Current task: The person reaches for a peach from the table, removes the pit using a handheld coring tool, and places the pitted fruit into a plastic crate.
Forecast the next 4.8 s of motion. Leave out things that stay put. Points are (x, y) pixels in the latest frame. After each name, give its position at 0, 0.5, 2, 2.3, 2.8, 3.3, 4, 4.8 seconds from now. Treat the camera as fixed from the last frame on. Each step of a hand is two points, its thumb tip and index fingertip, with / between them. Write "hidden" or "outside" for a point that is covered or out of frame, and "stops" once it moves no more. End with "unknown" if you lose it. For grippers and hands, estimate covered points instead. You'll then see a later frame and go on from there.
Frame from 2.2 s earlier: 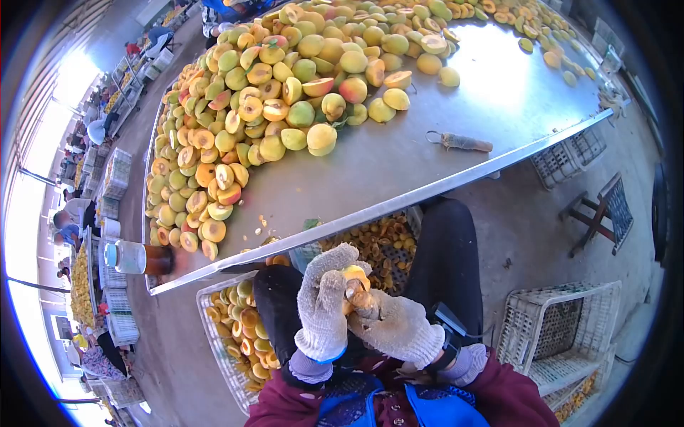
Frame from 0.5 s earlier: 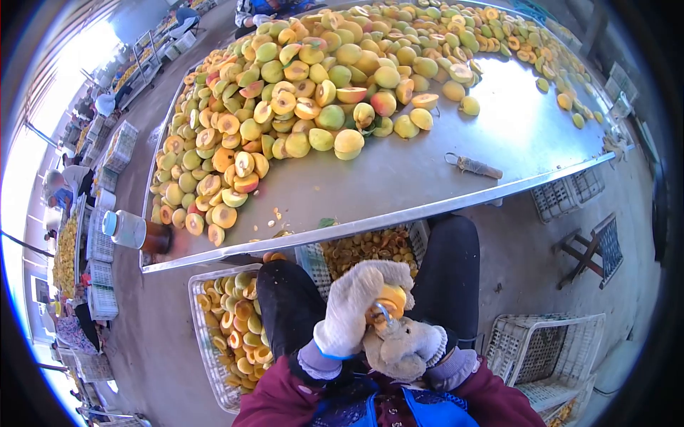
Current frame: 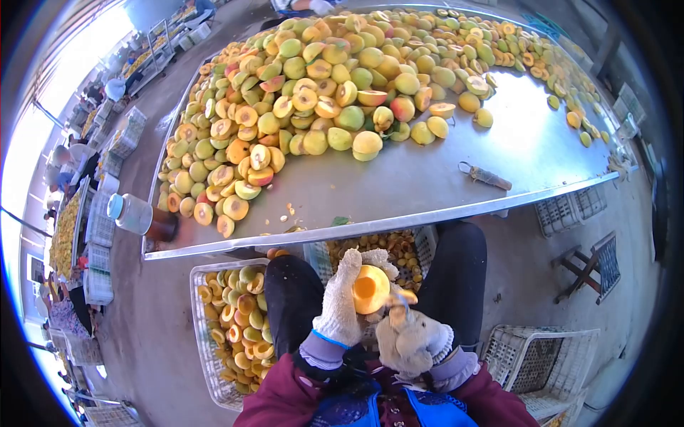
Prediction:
loop coring tool with thick gray wrapped handle: (398, 313) (385, 296) (365, 303) (382, 299) (409, 292) (381, 316) (382, 323) (393, 318)
yellow peach half: hidden hidden (300, 172) (370, 282) (370, 294) (364, 294) (382, 309) (392, 302)
left hand: (348, 252)/(384, 256) (237, 285)/(228, 272) (310, 182)/(300, 164) (369, 296)/(386, 264) (363, 289)/(358, 255) (341, 279)/(360, 256) (375, 283)/(392, 289) (393, 318)/(388, 268)
right hand: (402, 340)/(397, 344) (371, 322)/(373, 328) (354, 319)/(365, 331) (359, 318)/(367, 304) (388, 308)/(391, 295) (367, 333)/(380, 314) (370, 339)/(382, 323) (374, 335)/(382, 318)

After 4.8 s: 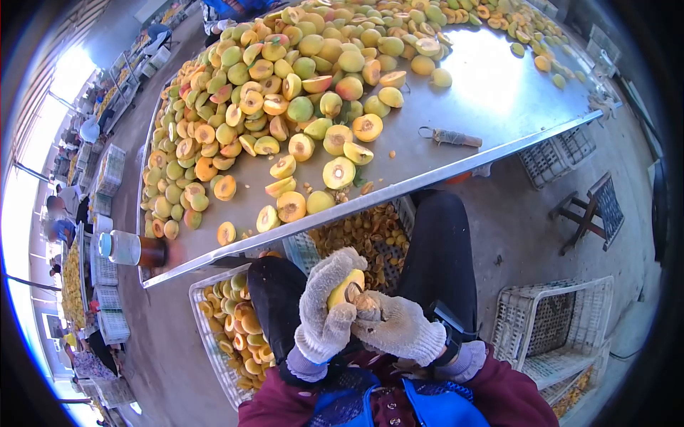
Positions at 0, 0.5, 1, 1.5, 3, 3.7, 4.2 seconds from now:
loop coring tool with thick gray wrapped handle: (366, 304) (370, 312) (369, 324) (355, 308) (349, 305) (357, 318) (357, 322)
yellow peach half: (346, 289) (347, 290) (362, 301) hidden hidden hidden hidden
orange-yellow peach half: (227, 233) (227, 233) (227, 233) (227, 233) (341, 280) hidden hidden
left hand: (347, 306)/(340, 254) (347, 279)/(344, 255) (361, 299)/(380, 279) (223, 279)/(218, 274) (320, 255)/(360, 269) (362, 286)/(366, 288) (356, 280)/(360, 291)
right hand: (346, 324)/(355, 305) (352, 332)/(359, 336) (369, 347)/(361, 353) (344, 336)/(350, 339) (336, 324)/(346, 318) (343, 341)/(349, 349) (344, 350)/(353, 354)

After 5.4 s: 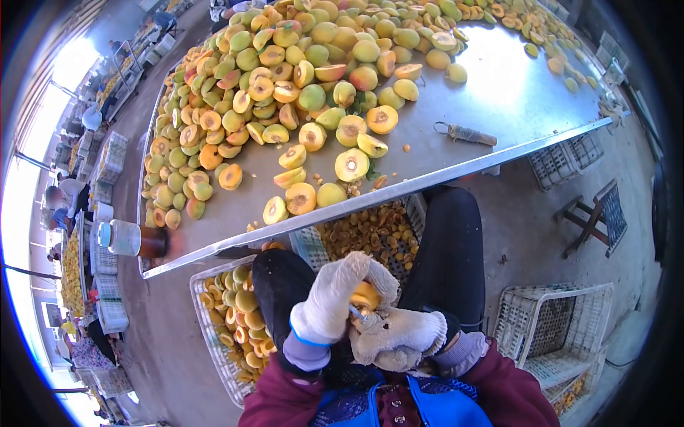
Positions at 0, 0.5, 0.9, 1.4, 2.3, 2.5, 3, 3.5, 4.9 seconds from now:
loop coring tool with thick gray wrapped handle: (367, 319) (351, 303) (358, 297) (360, 293) (367, 300) (392, 281) (367, 295) (374, 299) hidden
yellow peach half: (275, 210) (275, 210) (280, 204) (341, 265) (367, 274) (363, 268) (353, 273) (369, 271) hidden
left hand: (364, 269)/(382, 279) (244, 258)/(233, 246) (280, 201)/(268, 195) (318, 252)/(336, 239) (355, 257)/(368, 248) (364, 266)/(358, 239) (328, 260)/(345, 239) (358, 282)/(360, 248) (375, 296)/(377, 277)
right hand: (357, 352)/(362, 354) (342, 330)/(359, 333) (341, 314)/(344, 314) (342, 308)/(352, 297) (356, 317)/(364, 306) (370, 298)/(372, 287) (354, 309)/(363, 294) (357, 319)/(360, 314) (365, 348)/(349, 333)

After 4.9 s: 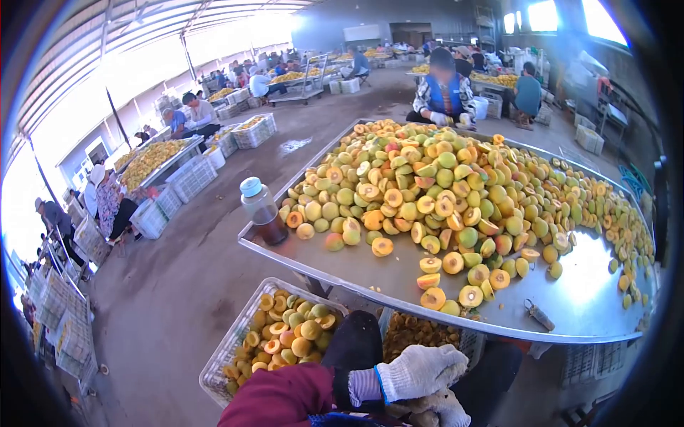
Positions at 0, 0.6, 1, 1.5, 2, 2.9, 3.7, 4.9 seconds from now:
loop coring tool with thick gray wrapped handle: hidden (415, 371) (395, 384) (406, 373) (462, 363) (477, 315) stops
loop coring tool with slim brown wrapped handle: (540, 316) (540, 316) (540, 316) (540, 316) (540, 316) (536, 302) (457, 367) (445, 383)
yellow peach half: hidden (410, 354) (396, 356) (423, 352) (426, 336) (445, 337) (454, 343) (455, 367)
left hand: (458, 370)/(461, 362) (421, 328)/(434, 336) (400, 355)/(410, 341) (429, 344)/(435, 340) (427, 311)/(440, 322) (444, 312)/(453, 323) (448, 327)/(457, 320) (466, 346)/(471, 347)
right hand: (421, 404)/(411, 392) (389, 382)/(393, 387) (372, 386)/(373, 394) (397, 377)/(410, 375) (462, 360)/(468, 359) (536, 308)/(540, 307) (450, 375)/(465, 355) (441, 387)/(429, 398)

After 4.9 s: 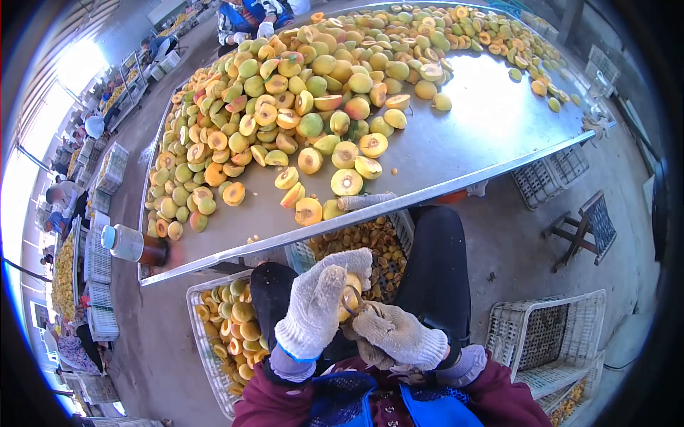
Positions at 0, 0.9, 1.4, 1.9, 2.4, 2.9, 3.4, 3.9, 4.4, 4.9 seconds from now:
loop coring tool with slim brown wrapped handle: (361, 311) (356, 306) (360, 313) hidden hidden hidden (382, 312) (366, 325) (337, 318) (304, 331)
yellow peach half: (349, 296) (333, 288) (342, 292) hidden hidden hidden (389, 286) (358, 281) hidden hidden
left hand: (339, 269)/(361, 256) (305, 271)/(330, 253) (323, 291)/(329, 254) (368, 294)/(370, 268) (379, 281)/(385, 265) (389, 282)/(393, 262) (390, 278)/(397, 267) (332, 246)/(367, 250) (229, 362)/(228, 360) (247, 344)/(237, 338)
right hand: (354, 324)/(356, 336) (342, 321)/(361, 309) (343, 330)/(351, 325) (368, 317)/(368, 348) (385, 314)/(376, 344) (387, 302)/(361, 309) (389, 301)/(369, 322) (370, 335)/(367, 359) (353, 321)/(356, 345) (323, 329)/(332, 353)

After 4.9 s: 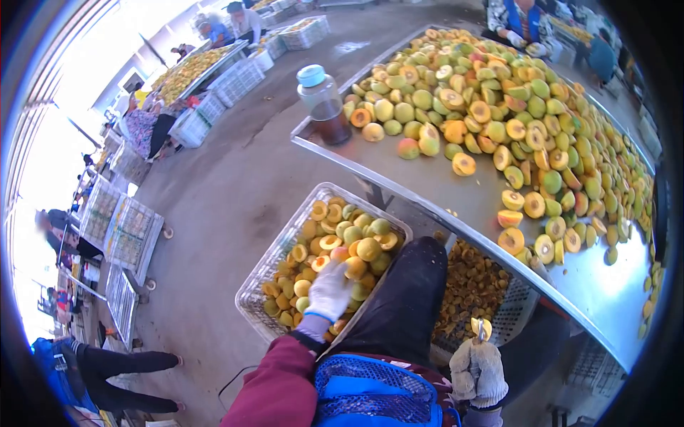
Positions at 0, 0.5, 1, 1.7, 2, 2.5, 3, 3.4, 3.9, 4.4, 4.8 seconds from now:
loop coring tool with thick gray wrapped handle: (541, 271) (541, 271) (541, 271) (541, 271) (541, 271) (541, 271) (545, 277) (551, 267) (527, 305) (502, 323) (489, 335)
loop coring tool with slim brown wrapped handle: (481, 338) (472, 326) (453, 312) (490, 320) (505, 323) (589, 284) (598, 285) stops
pale yellow-green peach half: (544, 249) (544, 249) (544, 249) (544, 249) (544, 249) (544, 249) (544, 249) (544, 249) (540, 272) (525, 303) (530, 319)
left hand: (350, 280)/(346, 267) (338, 245)/(337, 231) (325, 268)/(315, 253) (443, 337)/(451, 326) (462, 317)/(478, 271) (507, 285)/(516, 271) (549, 274)/(551, 261) (552, 237)/(551, 220) (549, 264)/(546, 258) (529, 278)/(530, 278) (536, 296)/(537, 290)
right hand: (482, 345)/(460, 365) (473, 332)/(455, 350) (456, 318)/(443, 339) (450, 326)/(441, 340) (502, 324)/(488, 335) (585, 288)/(592, 281) (562, 292)/(573, 275) (565, 280)/(575, 269) (540, 319)/(548, 297) (512, 341)/(529, 321) (494, 349)/(504, 342)

